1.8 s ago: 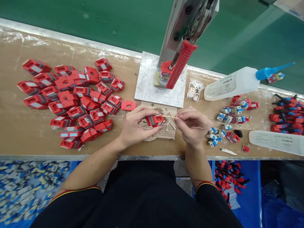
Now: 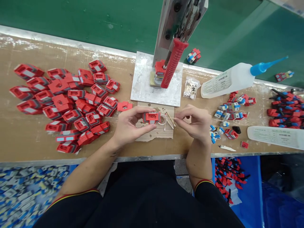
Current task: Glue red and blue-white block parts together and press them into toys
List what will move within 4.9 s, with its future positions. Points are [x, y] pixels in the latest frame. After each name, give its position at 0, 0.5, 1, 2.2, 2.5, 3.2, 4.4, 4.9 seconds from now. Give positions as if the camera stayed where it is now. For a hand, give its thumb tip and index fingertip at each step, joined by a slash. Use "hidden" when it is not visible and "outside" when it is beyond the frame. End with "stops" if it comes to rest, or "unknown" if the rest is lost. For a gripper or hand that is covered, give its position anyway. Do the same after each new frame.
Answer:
red block part: [151, 117] [147, 113] [152, 120] [147, 114] [147, 112] [153, 119] stops
cotton swab: [171, 118] [165, 118] [163, 119] [166, 119] [164, 118] [162, 121] [164, 120] [160, 121]
left hand: [158, 126]/[154, 113] [155, 121]/[150, 109] [159, 125]/[157, 116] [154, 121]/[151, 110] [153, 120]/[149, 108] [159, 125]/[159, 116] stops
right hand: [171, 117]/[175, 120] [168, 118]/[166, 121] [168, 119]/[171, 121] [167, 120]/[170, 124] [166, 118]/[165, 122] [166, 122]/[171, 124] [170, 121]/[175, 122] [163, 121]/[168, 123]

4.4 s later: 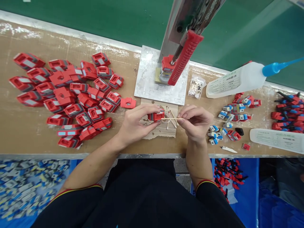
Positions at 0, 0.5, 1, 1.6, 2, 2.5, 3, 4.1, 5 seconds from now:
red block part: [156, 116] [157, 117] [155, 116] [154, 117] [142, 104] [147, 112] [159, 144] [158, 152] [159, 138]
cotton swab: [170, 118] [166, 119] [168, 119] [183, 120] hidden hidden hidden hidden hidden
blue-white block part: hidden hidden hidden hidden hidden [224, 114] [196, 149] [169, 151] [162, 150]
left hand: [162, 120]/[164, 113] [163, 121]/[164, 115] [160, 121]/[163, 113] [160, 122]/[161, 112] [148, 113]/[137, 95] [145, 118]/[144, 97] [159, 159]/[159, 129] [162, 153]/[163, 159] [169, 163]/[159, 124]
right hand: [176, 120]/[181, 121] [169, 120]/[173, 122] [169, 120]/[177, 121] [185, 120]/[190, 124] [212, 118]/[211, 111] [219, 117]/[217, 112] [194, 165]/[194, 142] [160, 164]/[170, 149] [156, 152]/[164, 158]

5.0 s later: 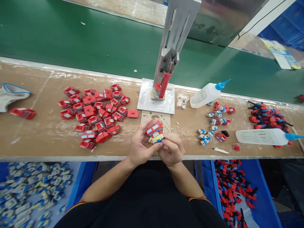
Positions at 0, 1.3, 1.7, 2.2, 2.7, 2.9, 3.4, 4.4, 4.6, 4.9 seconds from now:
red block part: [154, 129] hidden hidden hidden [140, 87] [139, 87] [143, 90] [144, 91] stops
blue-white block part: [157, 137] hidden hidden hidden [141, 97] [141, 96] [144, 98] stops
assembled red and blue-white toy: [158, 89] [158, 89] [158, 89] [163, 89] [186, 105] [189, 109] [200, 115] [204, 126] [203, 128] [200, 114]
red press lever handle: [164, 85] [174, 83] outside outside stops
left hand: [162, 146]/[154, 120] [147, 107]/[152, 103] [148, 107]/[153, 103] [147, 106]/[155, 101] [145, 101]/[143, 84] [146, 100]/[141, 84] [148, 101]/[144, 85] [148, 103]/[146, 87] stops
right hand: [153, 141]/[158, 141] [176, 109]/[172, 88] outside [160, 91]/[164, 84] [191, 104]/[186, 102] [194, 111]/[189, 107] [204, 108]/[186, 98] [224, 136]/[199, 121] [222, 141]/[201, 122] [211, 114]/[195, 110]

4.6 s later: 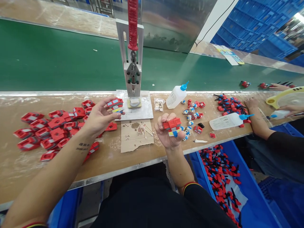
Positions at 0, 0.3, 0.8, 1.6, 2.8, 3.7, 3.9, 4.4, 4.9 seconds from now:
red block part: [114, 103] [114, 104] [107, 100] [128, 93] [131, 95] [132, 97] [131, 97] stops
blue-white block part: [118, 111] [118, 111] [124, 107] [132, 101] [134, 103] hidden hidden [131, 103] [131, 103]
assembled red and blue-white toy: [172, 126] [169, 114] [152, 83] [171, 86] stops
red press lever handle: [133, 22] [133, 22] [133, 22] [131, 14] [131, 86] [132, 98] [132, 96] stops
left hand: [121, 114]/[116, 98] [122, 114]/[117, 100] [118, 107]/[115, 99] [132, 102]/[131, 90] [136, 102]/[134, 91] [135, 104]/[135, 93] [135, 104]/[135, 93] [111, 103]/[111, 88] [86, 99]/[92, 97]
right hand: [183, 134]/[169, 121] [175, 113]/[166, 111] [148, 87]/[151, 81] [115, 20]/outside [133, 93]/[143, 94] [127, 107]/[141, 106] [127, 104]/[140, 105] [154, 99]/[157, 97] [149, 124]/[148, 125]

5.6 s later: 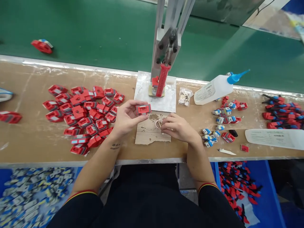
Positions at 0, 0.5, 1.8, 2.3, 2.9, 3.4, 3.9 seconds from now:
cotton swab: [161, 125] [160, 122] [167, 118] [161, 119] [163, 118] [172, 118] [161, 122]
red block part: [144, 109] [141, 108] [151, 119] [154, 122] [152, 121] [150, 121] [146, 116]
left hand: [150, 116]/[143, 103] [148, 115]/[144, 106] [158, 127]/[156, 116] [160, 129]/[160, 119] [159, 128]/[157, 119] [156, 125]/[155, 118] [153, 121]/[151, 114]
right hand: [161, 129]/[161, 133] [161, 121]/[160, 124] [173, 117]/[180, 118] [166, 118]/[173, 119] [166, 117]/[173, 120] [174, 117]/[181, 120] [163, 123]/[163, 124]

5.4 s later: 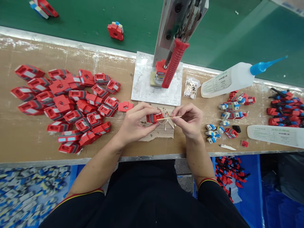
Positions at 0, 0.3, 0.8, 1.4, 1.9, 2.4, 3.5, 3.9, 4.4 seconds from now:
red block part: [154, 117] [154, 117] [153, 117] [153, 117] [141, 111] [139, 109] [149, 115] stops
blue-white block part: hidden hidden hidden hidden hidden [223, 107] [180, 110] [176, 117] [168, 116]
left hand: [160, 121]/[162, 114] [160, 121]/[161, 114] [158, 121]/[160, 114] [158, 121]/[160, 113] [149, 123]/[146, 106] [140, 118]/[136, 98] [145, 120]/[151, 102] [146, 121]/[156, 103] [155, 123]/[145, 117]
right hand: [170, 119]/[179, 118] [171, 118]/[179, 118] [172, 117]/[181, 118] [175, 116]/[183, 117] [180, 126]/[178, 121] [223, 108]/[217, 109] [177, 123]/[179, 113] [170, 129]/[179, 111] [161, 126]/[169, 110]

